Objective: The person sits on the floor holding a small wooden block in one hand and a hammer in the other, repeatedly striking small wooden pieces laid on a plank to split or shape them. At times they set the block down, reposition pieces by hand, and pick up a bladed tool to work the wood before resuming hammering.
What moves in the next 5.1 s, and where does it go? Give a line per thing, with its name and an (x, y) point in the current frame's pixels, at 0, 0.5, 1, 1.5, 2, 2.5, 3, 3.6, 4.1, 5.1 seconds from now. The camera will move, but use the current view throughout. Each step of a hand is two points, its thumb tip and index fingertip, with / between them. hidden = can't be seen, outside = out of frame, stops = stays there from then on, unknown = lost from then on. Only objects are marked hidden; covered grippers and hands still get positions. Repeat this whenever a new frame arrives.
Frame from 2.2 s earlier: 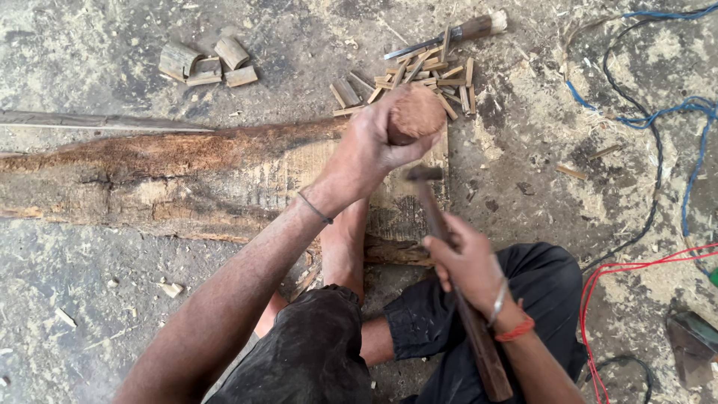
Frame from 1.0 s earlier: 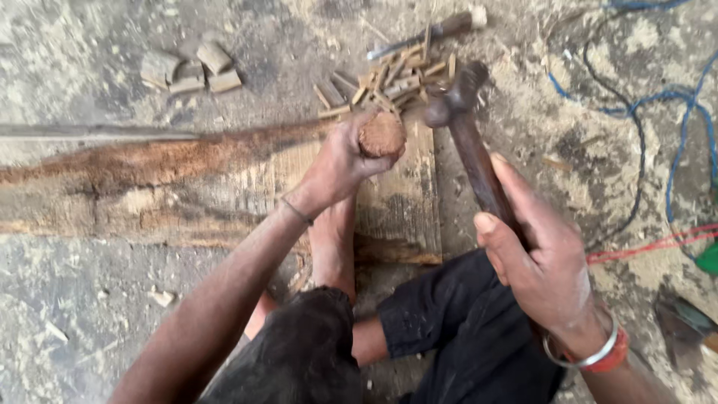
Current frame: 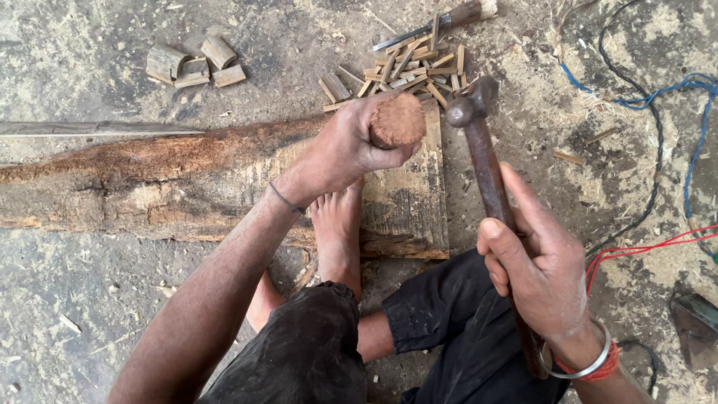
ball-peen hammer: (498, 215) (502, 209) (486, 218) (448, 291) stops
wide chisel with thick wooden handle: (393, 125) (398, 138) (377, 136) (323, 104) (310, 96) (314, 96) (308, 92) (307, 90) (309, 93) (339, 102)
short tan bamboo stick: hidden hidden hidden hidden (358, 164) (359, 163) (374, 160) (370, 159) (360, 170) (364, 166)
left hand: (416, 158)/(408, 107) (413, 176)/(417, 129) (395, 167)/(383, 107) (362, 106)/(354, 111) (353, 90)/(343, 105) (359, 92)/(352, 103) (355, 88)/(343, 103) (354, 88)/(345, 100) (355, 90)/(346, 107) (382, 119)/(369, 111)
right hand: (492, 224)/(508, 165) (485, 241)/(514, 180) (474, 241)/(495, 181) (413, 220)/(414, 199) (363, 168)/(353, 160) (359, 166)/(354, 160) (361, 160)/(368, 157) (363, 164)/(362, 158) (360, 175)/(349, 168) (362, 170)/(357, 155)

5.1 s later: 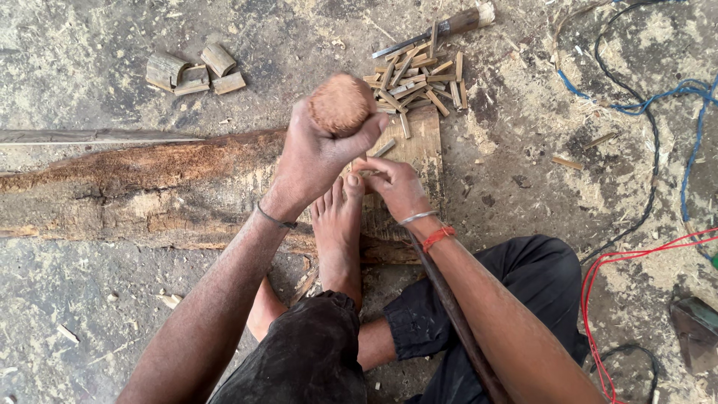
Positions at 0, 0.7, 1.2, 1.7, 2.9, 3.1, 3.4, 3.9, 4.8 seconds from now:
ball-peen hammer: (445, 295) (449, 301) (448, 299) (496, 265) (453, 300) stops
wide chisel with thick wooden handle: (340, 110) (371, 125) (378, 119) (407, 113) (359, 117) (358, 113) (336, 110) (332, 102) (348, 111)
left hand: (383, 127)/(369, 119) (402, 153)/(393, 120) (407, 147)/(399, 124) (423, 149)/(414, 128) (397, 139)/(386, 107) (398, 135)/(385, 114) (381, 127)/(370, 111) (379, 116)/(367, 106) (390, 133)/(377, 114)
right hand: (362, 176)/(357, 161) (415, 218)/(413, 209) (406, 226)/(412, 206) (478, 222)/(494, 164) (413, 235)/(415, 205) (383, 218)/(375, 202) (375, 197)/(376, 175) (368, 187)/(368, 169) (367, 187)/(368, 174)

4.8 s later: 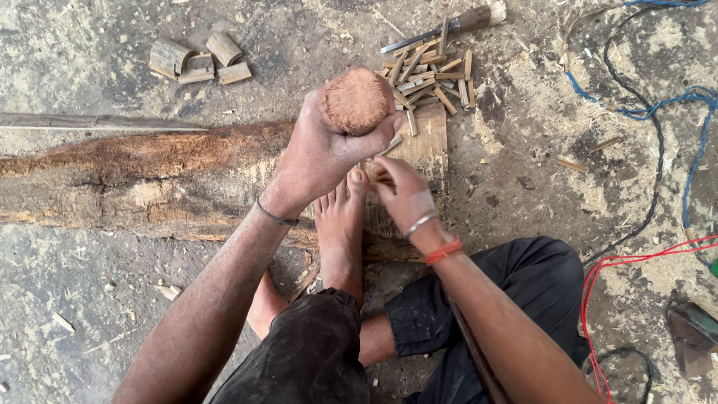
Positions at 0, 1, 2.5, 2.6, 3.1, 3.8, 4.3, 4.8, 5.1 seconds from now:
ball-peen hammer: (452, 301) (453, 298) (471, 207) (470, 206) (468, 239) (445, 291) stops
wide chisel with thick wooden handle: (357, 105) (373, 115) (365, 141) (367, 139) (359, 143) (285, 103) (323, 111) (381, 150) (377, 142)
short tan bamboo stick: (371, 171) hidden hidden hidden hidden (354, 174) (394, 154) (397, 186) (404, 185)
left hand: (398, 130)/(386, 110) (404, 139)/(397, 126) (395, 168)/(390, 141) (397, 169)/(387, 146) (386, 162)/(378, 143) (325, 101)/(306, 82) (363, 131)/(347, 89) (392, 177)/(383, 143) (379, 163)/(378, 135)
right hand: (370, 184)/(371, 170) (417, 224)/(420, 206) (442, 224)/(440, 155) (448, 224)/(450, 156) (438, 227)/(450, 173) (356, 181)/(350, 174) (398, 156)/(393, 142) (412, 167)/(401, 170) (416, 160)/(406, 160)

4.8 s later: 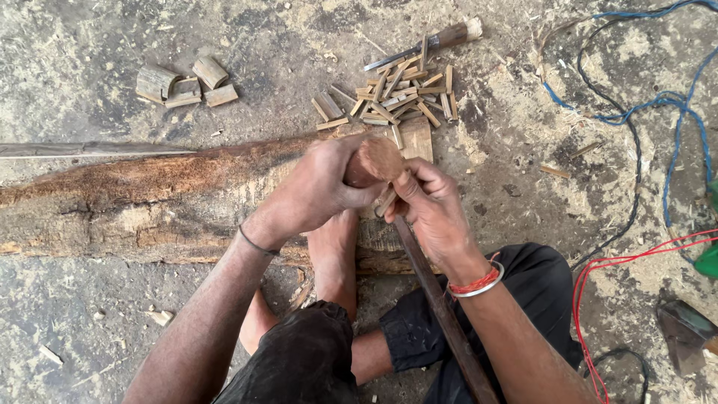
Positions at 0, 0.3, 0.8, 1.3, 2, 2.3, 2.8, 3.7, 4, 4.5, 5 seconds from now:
wide chisel with thick wooden handle: (368, 165) (364, 157) (345, 138) (346, 132) (444, 180) (450, 159) (438, 196) (428, 212) stops
curved bamboo piece: (210, 72) (210, 72) (210, 72) (210, 72) (210, 72) (210, 72) (247, 107) (301, 159) (296, 161) (289, 163) (289, 163)
flat bamboo piece: (221, 95) (221, 95) (221, 95) (221, 95) (221, 95) (221, 95) (256, 115) (309, 158) (307, 141) hidden hidden
thin bamboo sliver: (344, 166) (344, 166) (344, 166) (344, 166) (344, 166) (344, 166) (344, 166) (344, 166) (344, 166) (333, 123) (289, 23)
short tan bamboo stick: (386, 200) (394, 197) (421, 164) (445, 226) hidden hidden hidden hidden hidden hidden hidden
left hand: (380, 191)/(370, 158) (368, 178)/(365, 150) (359, 154)/(343, 110) (365, 148)/(343, 106) (469, 213)/(448, 138) (297, 62)/(278, 25) (271, 119)/(264, 94) (310, 164)/(304, 160) (304, 141)/(306, 138) (348, 160)/(355, 154) (357, 168)/(360, 165)
right hand: (400, 180)/(390, 184) (404, 173)/(394, 174) (418, 127)/(428, 110) (458, 206)/(446, 196) (397, 225)/(396, 201) (438, 176)/(422, 185) (428, 207)/(416, 219) (425, 221)/(414, 228) stops

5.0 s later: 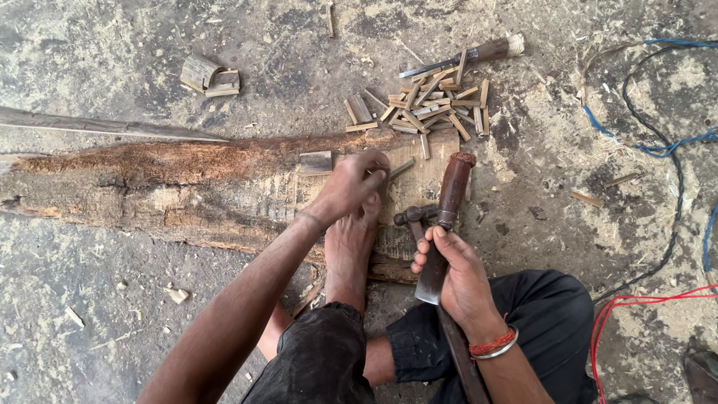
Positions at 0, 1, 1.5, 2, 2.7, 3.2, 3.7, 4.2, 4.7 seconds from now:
wide chisel with thick wooden handle: (445, 223) (443, 221) (445, 221) (445, 220) (445, 219) (445, 218) (446, 217) (415, 99) (396, 133)
flat bamboo piece: hidden (367, 177) (370, 178) (374, 187) (381, 189) (382, 192) (384, 192) hidden hidden
grey bamboo stick: (399, 169) (400, 127) (400, 127) (400, 127) (400, 127) (400, 127) (400, 127) hidden hidden
left hand: (380, 173)/(384, 170) (371, 167)/(371, 155) (358, 180)/(371, 154) (374, 186)/(374, 184) (377, 183)/(382, 176) (377, 181)/(382, 181) (393, 158)/(389, 158) (452, 127)/(439, 86) (434, 149)/(420, 132)
right hand: (441, 231)/(429, 237) (440, 228)/(428, 234) (441, 228)/(429, 234) (441, 228)/(429, 233) (441, 226)/(429, 232) (440, 226)/(429, 233) (440, 223)/(424, 230) (444, 215)/(444, 196) (423, 277)/(426, 244)

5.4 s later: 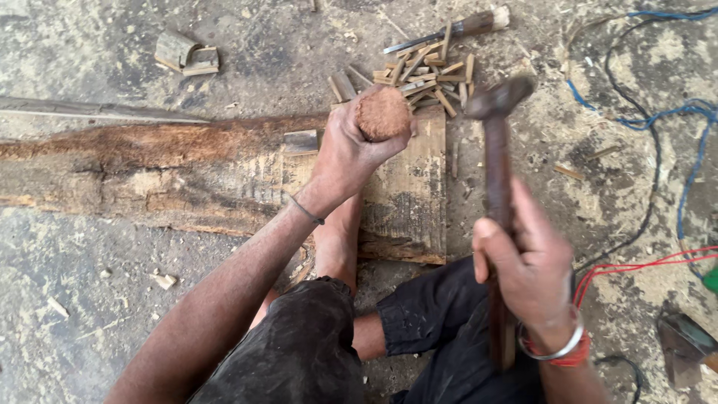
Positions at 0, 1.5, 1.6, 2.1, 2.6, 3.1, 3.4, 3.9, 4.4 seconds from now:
ball-peen hammer: (499, 224) (487, 211) (487, 212) (487, 218) (482, 218) (495, 220) (506, 207) (437, 283) (437, 283)
wide chisel with thick wooden handle: (380, 118) (359, 112) (366, 114) (377, 117) (384, 117) (394, 130) (360, 126) (325, 97) (294, 86)
left hand: (415, 137)/(394, 100) (397, 124)/(386, 119) (404, 127)/(393, 122) (411, 138)/(398, 117) (416, 137)/(404, 109) (412, 160)/(397, 102) (388, 142)/(381, 114) (368, 105)/(357, 107) (347, 86)/(329, 89)
right hand: (480, 227)/(498, 168) (473, 221)/(488, 160) (475, 222)/(490, 162) (476, 224)/(488, 167) (474, 224)/(485, 167) (475, 226)/(502, 160) (491, 224)/(525, 155) (406, 254)/(411, 209) (354, 170)/(347, 161)

